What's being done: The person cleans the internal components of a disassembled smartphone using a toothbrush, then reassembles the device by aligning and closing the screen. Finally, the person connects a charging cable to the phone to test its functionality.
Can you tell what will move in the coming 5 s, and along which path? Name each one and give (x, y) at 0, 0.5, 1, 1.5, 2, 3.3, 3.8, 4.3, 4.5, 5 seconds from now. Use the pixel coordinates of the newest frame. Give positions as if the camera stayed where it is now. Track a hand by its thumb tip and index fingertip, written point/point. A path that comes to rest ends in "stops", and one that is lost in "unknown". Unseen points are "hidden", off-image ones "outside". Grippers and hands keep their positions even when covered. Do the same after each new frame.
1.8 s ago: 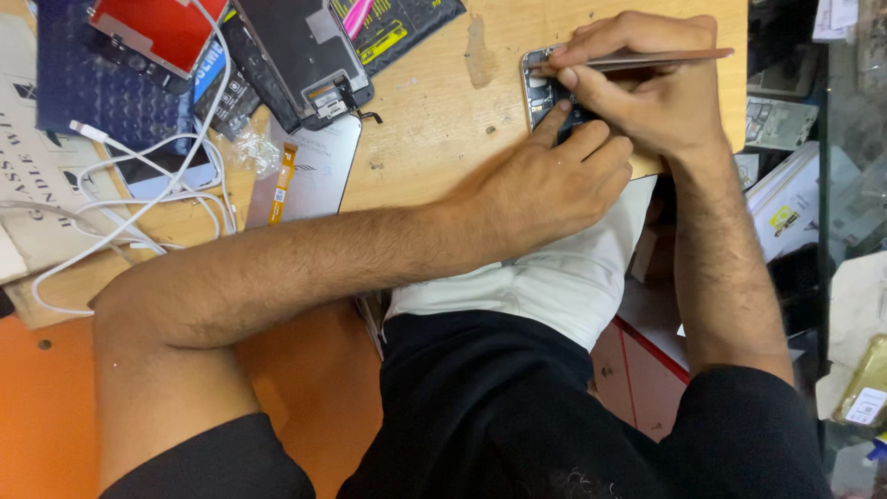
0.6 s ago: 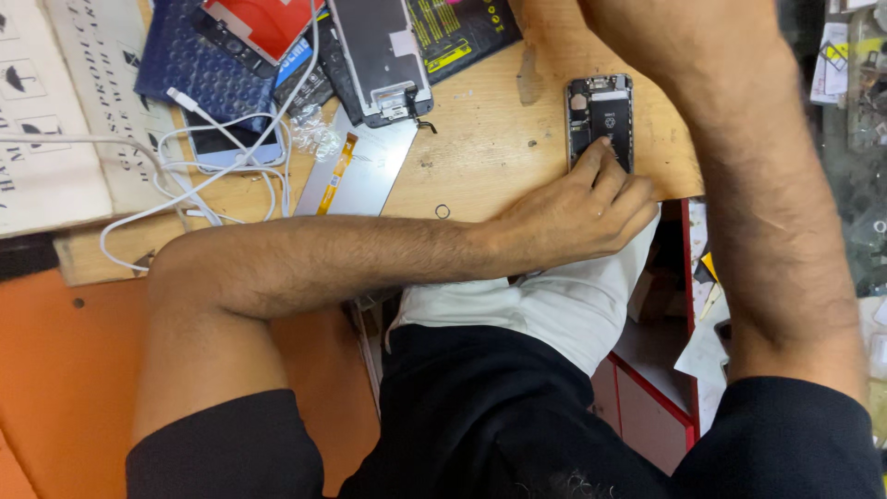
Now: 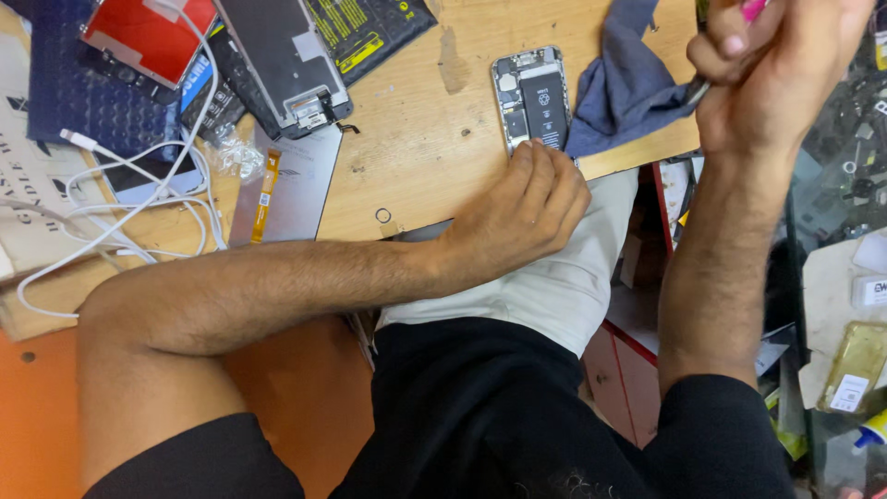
opened smartphone body with exposed battery: (534, 107) (526, 116) (534, 114) (529, 107) (562, 118) (587, 126) (584, 130) (570, 133) (554, 141) (549, 146)
pink and white toothbrush: (751, 11) (746, 61) (770, 41) (794, 22) (690, 204) (609, 153) (658, 134) (731, 116) (671, 149) (665, 154)
blue-grey cloth: (626, 86) (622, 103) (653, 19) hidden hidden hidden hidden hidden hidden hidden
left hand: (553, 192)/(557, 160) (557, 195)/(569, 159) (555, 194)/(564, 156) (551, 193)/(557, 149) (557, 225)/(596, 150) (547, 212)/(545, 161) (544, 205)/(544, 163) (542, 210)/(535, 176) (542, 220)/(534, 173) (540, 213)/(548, 169)
right hand: outside/(789, 4) outside/(800, 30) outside (850, 23)/(845, 6) (690, 238)/(683, 217) (616, 153)/(603, 130) (658, 133)/(646, 106) (715, 136)/(729, 108) (668, 163)/(676, 140) (669, 180)/(662, 160)

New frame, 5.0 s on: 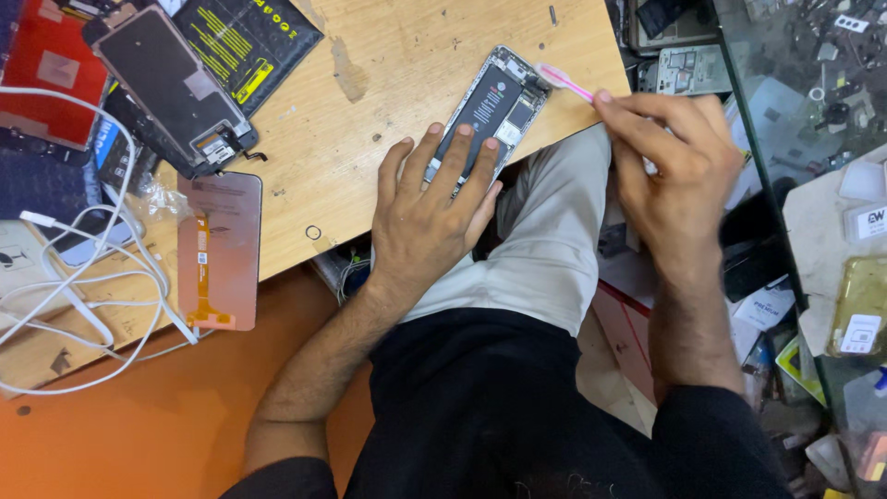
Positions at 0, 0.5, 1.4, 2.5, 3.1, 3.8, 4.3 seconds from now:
opened smartphone body with exposed battery: (488, 121) (488, 122) (489, 119) (489, 117) (489, 115) (478, 100) (481, 100)
pink and white toothbrush: (604, 105) (569, 155) (564, 167) (598, 111) (582, 169) (584, 170) (584, 163)
left hand: (496, 190)/(490, 145) (497, 195)/(487, 139) (473, 195)/(473, 131) (473, 194)/(471, 127) (483, 190)/(474, 121) (515, 183)/(491, 111) (499, 184)/(494, 119)
right hand: (615, 131)/(600, 113) (589, 158)/(575, 140) (576, 192)/(565, 179) (594, 153)/(572, 138) (586, 199)/(575, 178) (590, 194)/(589, 170) (590, 186)/(582, 164)

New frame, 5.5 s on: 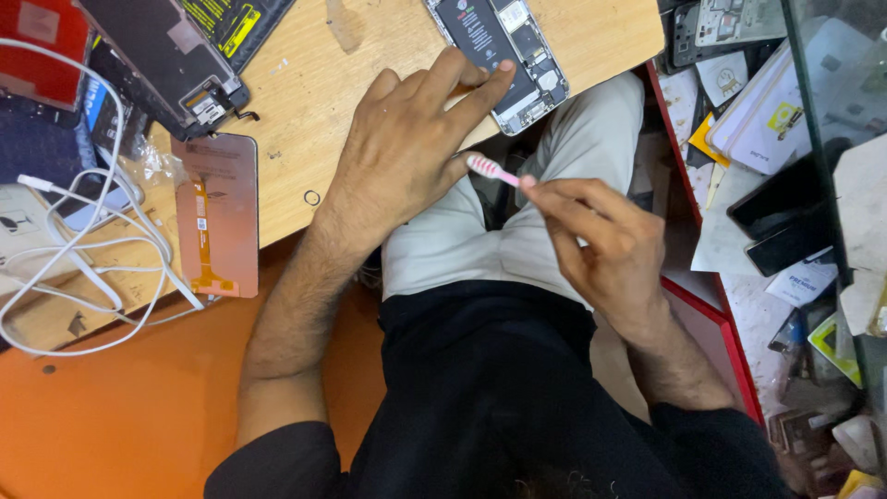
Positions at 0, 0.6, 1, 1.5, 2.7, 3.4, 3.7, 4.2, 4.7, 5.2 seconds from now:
opened smartphone body with exposed battery: (496, 50) (498, 55) (502, 51) (493, 42) (474, 56) (443, 114) (443, 114) (443, 114) (498, 93) (453, 98)
pink and white toothbrush: (534, 187) (560, 175) (653, 117) (664, 88) outside hidden hidden hidden outside outside
black phone screen assembly with grey backplate: (164, 49) (164, 49) (164, 49) (164, 49) (164, 49) (164, 49) (164, 49) (164, 49) (136, 18) outside
left hand: (476, 150)/(507, 64) (478, 167)/(509, 68) (484, 155)/(506, 71) (479, 158)/(504, 72) (482, 168)/(493, 80) (515, 221)/(435, 97) (606, 215)/(572, 125) (500, 297)/(513, 257) (204, 41)/outside outside
right hand: (555, 193)/(545, 179) (568, 184)/(552, 161) (634, 141)/(623, 122) (643, 129)/(639, 118) (586, 25)/(573, 10) outside (766, 253)/(685, 210) (623, 165)/(629, 143) (480, 152)/(508, 96) (460, 152)/(473, 105)

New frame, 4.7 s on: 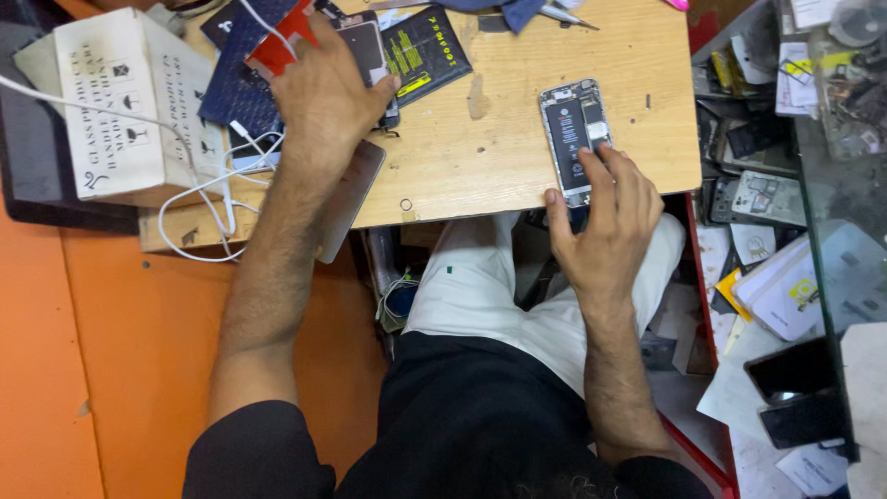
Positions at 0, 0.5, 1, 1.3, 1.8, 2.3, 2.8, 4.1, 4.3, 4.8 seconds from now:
opened smartphone body with exposed battery: (581, 141) (548, 148) (551, 141) stops
black phone screen assembly with grey backplate: (364, 62) (411, 49) (637, 43) (617, 43) (616, 55) (609, 61) (607, 64) (598, 71) stops
left hand: (399, 83)/(309, 17) (410, 37)/(392, 8) (614, 30)/(594, 11) (556, 94)/(570, 72) (551, 114)/(588, 92) (544, 122)/(584, 96) (545, 126)/(588, 96) (552, 127)/(583, 99) (554, 129)/(580, 99) (557, 134)/(583, 96)
right hand: (554, 193)/(586, 156) (541, 185)/(560, 156) (627, 62)/(643, 18) (616, 53)/(630, 18) (622, 67)/(637, 43) (618, 66)/(635, 45) (618, 70)/(633, 58) stops

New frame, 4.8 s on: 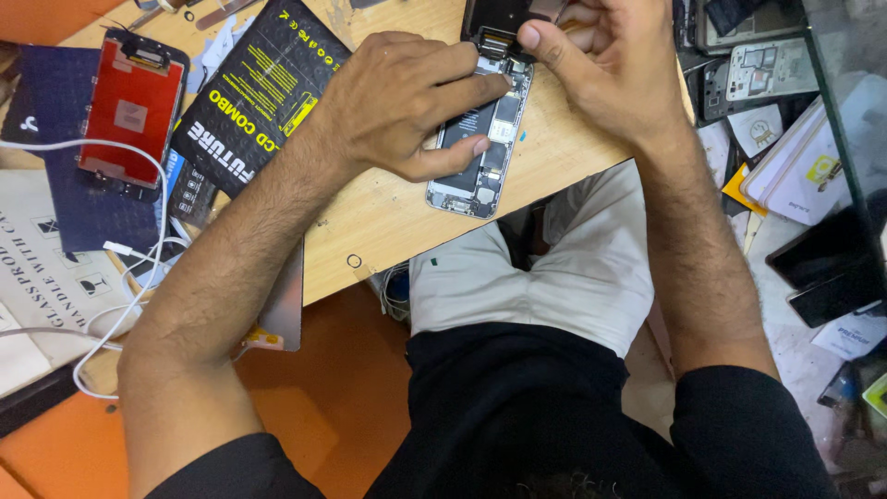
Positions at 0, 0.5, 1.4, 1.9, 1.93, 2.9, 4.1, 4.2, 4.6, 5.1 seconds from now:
opened smartphone body with exposed battery: (480, 136) (480, 136) (480, 136) (480, 136) (480, 136) (480, 136) (480, 136) (480, 136) (480, 136) (508, 125)
black phone screen assembly with grey backplate: (506, 19) (508, 25) (499, 26) (498, 26) (497, 26) (495, 31) (498, 31) (496, 27) (510, 20) (482, 13)
left hand: (481, 138)/(497, 83) (488, 151)/(496, 80) (495, 177)/(496, 82) (492, 178)/(506, 78) (493, 178)/(508, 78) (499, 181)/(505, 78) (481, 84)/(458, 48) (468, 43)/(430, 21) (468, 60)/(456, 23) (460, 62)/(446, 26)
right hand: (535, 32)/(545, 12) (538, 36)/(546, 19) (533, 34)/(543, 19) (534, 33)/(542, 12) (534, 34)/(542, 13) (532, 41)/(540, 22) (536, 40)/(539, 26) (532, 40)/(538, 23) (568, 74)/(601, 6) (539, 183)/(561, 117)

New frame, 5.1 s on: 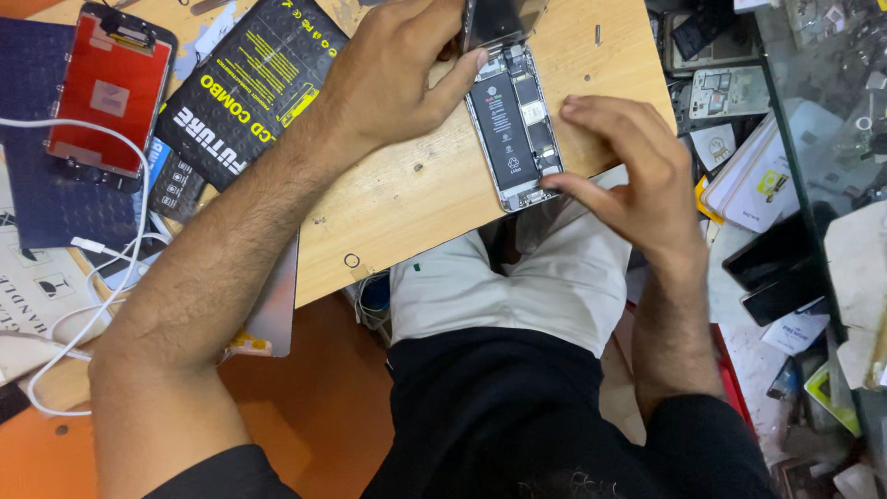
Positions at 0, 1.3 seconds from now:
left hand: (474, 64)/(463, 28) (478, 64)/(463, 48)
right hand: (547, 184)/(573, 119) (569, 65)/(546, 60)

